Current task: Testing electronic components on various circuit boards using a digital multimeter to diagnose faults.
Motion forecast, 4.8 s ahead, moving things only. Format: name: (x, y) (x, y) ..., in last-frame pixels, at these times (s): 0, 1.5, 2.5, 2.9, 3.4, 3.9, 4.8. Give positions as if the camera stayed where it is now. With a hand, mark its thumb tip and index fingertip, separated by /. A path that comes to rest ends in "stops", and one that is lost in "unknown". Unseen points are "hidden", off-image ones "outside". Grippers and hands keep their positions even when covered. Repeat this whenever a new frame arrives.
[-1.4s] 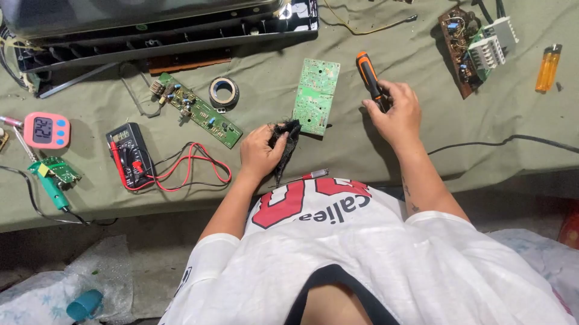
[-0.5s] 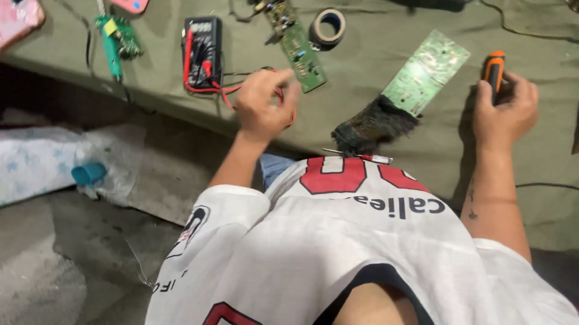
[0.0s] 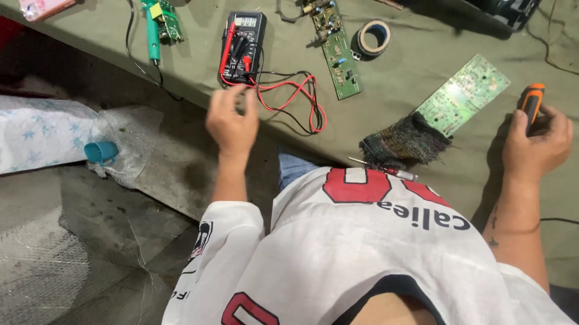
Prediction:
long green circuit board: (333, 47) (333, 47) (341, 42) (349, 50) (422, 54) (405, 61) (408, 64)
red multimeter probe: (227, 47) (227, 55) (236, 56) (233, 53) (231, 56) (202, 55) (228, 68)
black multimeter probe: (237, 49) (237, 49) hidden hidden hidden (216, 49) (223, 57)
left hand: (250, 91)/(245, 87) (227, 76)/(219, 74) (229, 76)/(226, 71) (226, 76)/(224, 68) (225, 77)/(222, 70) (205, 72)/(202, 65) (223, 78)/(224, 74)
right hand: (521, 114)/(542, 108) (339, 116)/(347, 64) (363, 92)/(386, 41) (378, 97)/(389, 64) (439, 106)/(485, 43) (448, 109)/(462, 59) (442, 102)/(450, 87)

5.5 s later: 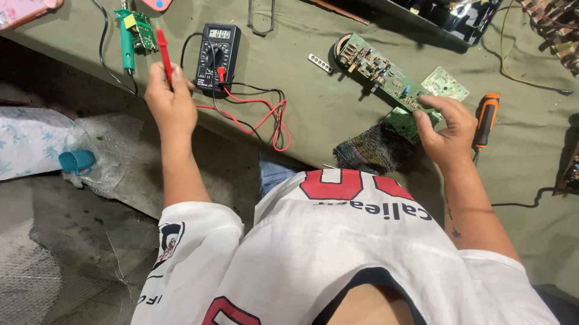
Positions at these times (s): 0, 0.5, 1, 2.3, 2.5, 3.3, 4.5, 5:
red multimeter probe: (166, 56) (259, 34) (362, 101) (301, 92) (299, 94) (292, 87) (388, 114) (397, 114)
black multimeter probe: (184, 81) (303, 86) (362, 128) (543, 117) (555, 120) (440, 111) (438, 136) (435, 128)
left hand: (175, 69)/(180, 73) (273, 51)/(279, 55) (365, 105)/(364, 106) (294, 102)/(307, 95) (278, 106)/(299, 95) (291, 101)/(295, 98) (396, 119)/(388, 114) (404, 120)/(400, 115)
right hand: (418, 109)/(420, 100) (337, 120)/(336, 104) (349, 123)/(349, 116) (541, 135)/(532, 126) (550, 136)/(541, 130) (433, 141)/(426, 113) (437, 117)/(431, 127) (432, 119)/(434, 121)

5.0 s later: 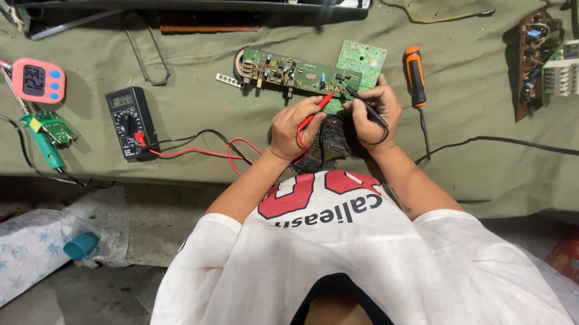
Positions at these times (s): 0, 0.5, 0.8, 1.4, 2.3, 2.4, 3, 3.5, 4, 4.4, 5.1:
left hand: (325, 113)/(320, 110) (331, 109)/(330, 102) (326, 106)/(323, 103) (323, 104)/(320, 102) (323, 105)/(320, 104) (324, 105)/(321, 103) (320, 105)/(319, 104) stops
right hand: (357, 97)/(360, 98) (353, 96)/(359, 105) (352, 95)/(357, 105) (350, 95)/(357, 105) (349, 86)/(355, 94) (348, 88)/(355, 96) (355, 93)/(358, 101) (350, 94)/(353, 102) (354, 91)/(354, 104) stops

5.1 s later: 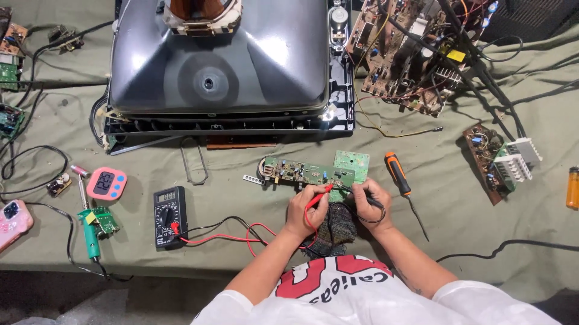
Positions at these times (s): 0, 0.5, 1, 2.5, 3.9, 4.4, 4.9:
black multimeter probe: (367, 199) (369, 200) (368, 199) (370, 170) stops
left hand: (325, 194)/(324, 194) (326, 195)/(325, 195) (325, 194)/(324, 194) (323, 185)/(322, 183) (325, 182)/(325, 180) stops
right hand: (354, 183)/(353, 193) (356, 183)/(354, 194) (355, 182)/(354, 194) (352, 156)/(360, 168) (348, 161)/(358, 169) (351, 160)/(362, 169) (350, 158)/(362, 171)

